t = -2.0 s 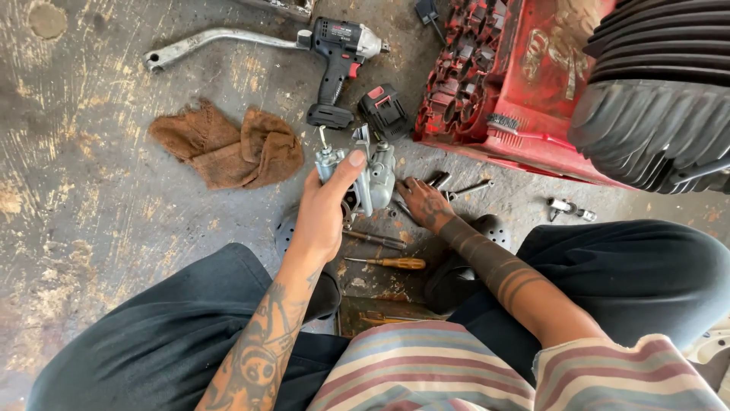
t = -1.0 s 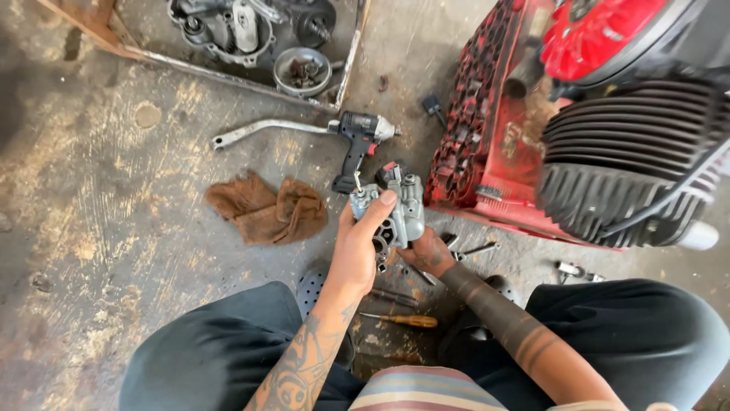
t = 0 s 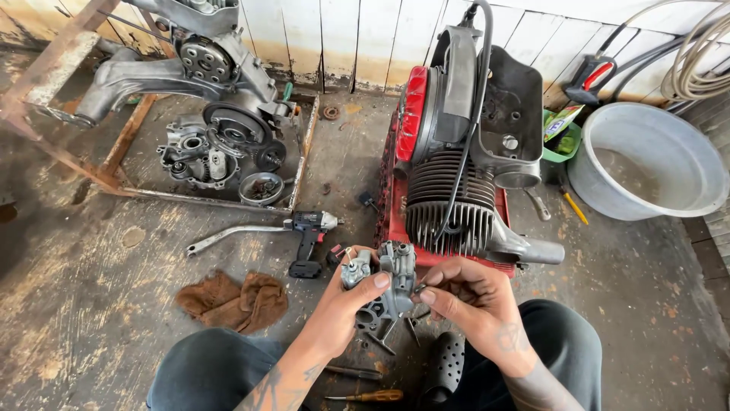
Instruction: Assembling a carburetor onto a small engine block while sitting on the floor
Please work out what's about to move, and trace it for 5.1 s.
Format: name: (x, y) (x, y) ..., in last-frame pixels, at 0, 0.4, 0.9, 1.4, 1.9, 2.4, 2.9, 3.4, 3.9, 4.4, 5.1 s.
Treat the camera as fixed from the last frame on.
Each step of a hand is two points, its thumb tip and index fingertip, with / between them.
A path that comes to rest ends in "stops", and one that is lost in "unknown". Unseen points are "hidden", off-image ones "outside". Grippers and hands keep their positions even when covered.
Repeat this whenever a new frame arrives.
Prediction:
silver carburetor: (382, 283) (379, 280) (377, 279) (380, 281) (382, 286) (385, 289) (384, 285) (392, 286) (393, 282) (396, 283) (385, 267)
small dark screw: (420, 290) (414, 281) (405, 281) (406, 276) (408, 284) (409, 287) (410, 282) hidden hidden hidden hidden
left hand: (380, 279)/(379, 263) (383, 283)/(380, 263) (388, 290)/(383, 266) (386, 290)/(385, 265) (388, 293)/(387, 271) (388, 299)/(394, 273) (386, 296)/(394, 273) (401, 306)/(396, 275) (410, 315)/(392, 255) (409, 320)/(389, 264) (404, 302)/(367, 258)
right hand: (427, 297)/(428, 289) (419, 296)/(423, 287) (409, 294)/(413, 285) (409, 290)/(410, 267) (409, 299)/(413, 277) (413, 304)/(412, 282) (418, 298)/(408, 273) (428, 304)/(419, 283) (433, 292)/(426, 255) (435, 305)/(419, 254) (418, 287)/(411, 285)

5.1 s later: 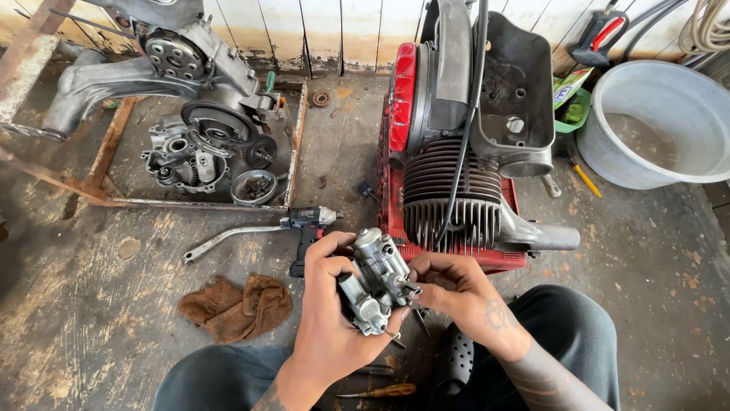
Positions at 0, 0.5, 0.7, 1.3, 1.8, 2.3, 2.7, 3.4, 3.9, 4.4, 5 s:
silver carburetor: (376, 280) (377, 279) (374, 275) (396, 284) (534, 213) (542, 66) (544, 58) (500, 80) (491, 90) (487, 100) (483, 101)
left hand: (401, 316)/(355, 272) (403, 313)/(360, 269) (397, 308)/(354, 264) (396, 314)/(375, 269) (507, 254)/(530, 187) (467, 95)/(452, 32) (450, 90)/(470, 59) (456, 84)/(465, 46) (456, 88)/(463, 47) (458, 90)/(464, 45) (457, 90)/(472, 66)
right hand: (416, 294)/(408, 292) (412, 284)/(403, 282) (411, 279)/(404, 281) (456, 329)/(429, 235) (578, 274)/(541, 152) (639, 74)/(574, 41) (587, 71)/(573, 31) (503, 129)/(528, 46) (493, 144)/(510, 63) (488, 149)/(502, 72) (490, 145)/(498, 75)

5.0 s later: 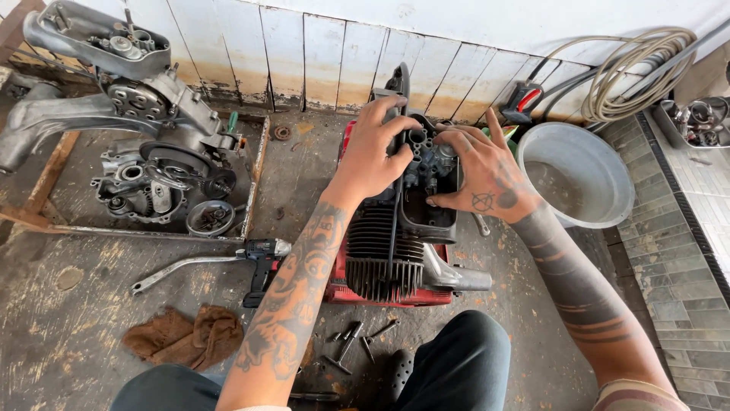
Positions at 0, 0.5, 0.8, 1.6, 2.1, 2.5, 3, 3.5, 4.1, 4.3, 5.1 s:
left hand: (406, 148)/(420, 129) (406, 148)/(416, 132) (414, 157)/(422, 128) (413, 156)/(418, 131) (420, 138)/(425, 107) (311, 266)/(303, 232) (269, 306)/(269, 283) (271, 305)/(268, 280) (265, 297)/(262, 268) stops
right hand: (434, 198)/(442, 139) (444, 187)/(449, 127) (457, 155)/(458, 136) (449, 155)/(458, 140) (458, 154)/(463, 141) (442, 331)/(449, 322) (335, 335)/(342, 328) (331, 365)/(331, 353) (347, 344)/(353, 335) (335, 348)/(343, 332) (389, 335)/(391, 331)

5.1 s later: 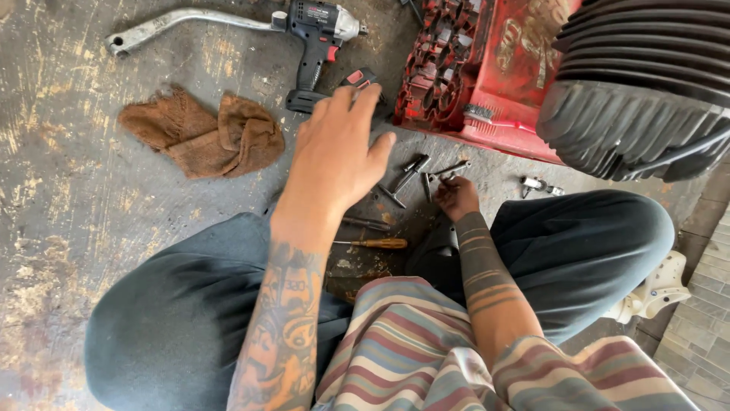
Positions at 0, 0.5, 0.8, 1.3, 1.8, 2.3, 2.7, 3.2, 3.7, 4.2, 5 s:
steel sleeve bolt: (420, 162) (420, 162) (420, 162) (437, 153) (437, 159) (455, 183) outside hidden hidden hidden hidden
left hand: (388, 138)/(376, 87) (377, 147)/(362, 95) (381, 148)/(364, 96) (383, 147)/(364, 100) (390, 146)/(369, 102) (394, 150)/(377, 132) (491, 216)/(490, 214) (589, 281)/(606, 262) outside outside outside
right hand: (450, 179)/(451, 174) (437, 194)/(433, 185) (432, 191)/(428, 177) (413, 174)/(423, 158) (420, 163)/(424, 162) (424, 168)/(423, 162) (468, 230)/(462, 214) (564, 262)/(569, 238) (671, 269)/(688, 247) outside outside

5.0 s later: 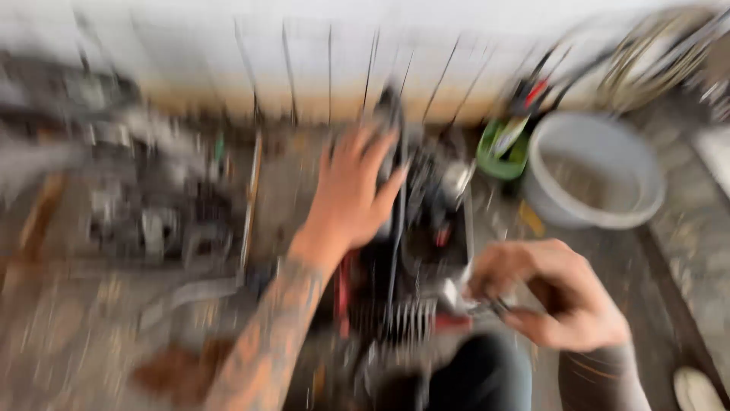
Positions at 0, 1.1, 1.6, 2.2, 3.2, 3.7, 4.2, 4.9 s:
steel sleeve bolt: (493, 304) (365, 311) hidden hidden hidden hidden hidden hidden
left hand: (408, 159)/(399, 123) (281, 354)/(286, 330) (275, 345)/(276, 325) (342, 186)/(348, 161) (398, 101)/(400, 100) (394, 100)/(399, 94) (389, 95)/(392, 84) (389, 95)/(382, 74)
right hand: (484, 315)/(481, 297) (349, 329)/(347, 321) (338, 319)/(342, 314) (379, 339)/(368, 330) (428, 82)/(425, 79) (423, 85)/(421, 82) (409, 78)/(414, 75) (401, 62)/(419, 68)

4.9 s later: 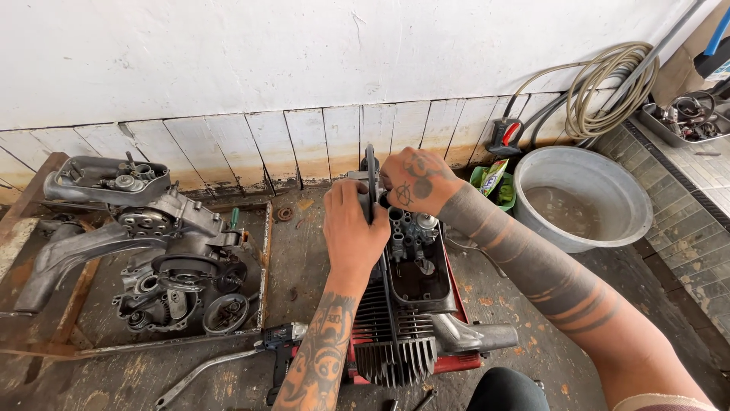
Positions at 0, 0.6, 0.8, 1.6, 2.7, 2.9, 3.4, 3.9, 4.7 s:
left hand: (375, 208)/(367, 193) (374, 207)/(365, 190) (372, 206)/(364, 189) (371, 205)/(362, 185) (375, 205)/(362, 186) (375, 204)/(363, 185) (376, 205)/(377, 187) (315, 327)/(304, 307) outside
right hand: (381, 182)/(397, 184) (386, 183)/(397, 191) (381, 175)/(399, 189) (375, 190)/(395, 188) (397, 250)/(409, 202) (397, 248)/(404, 201) (458, 245)/(467, 197) (471, 399)/(474, 383) outside

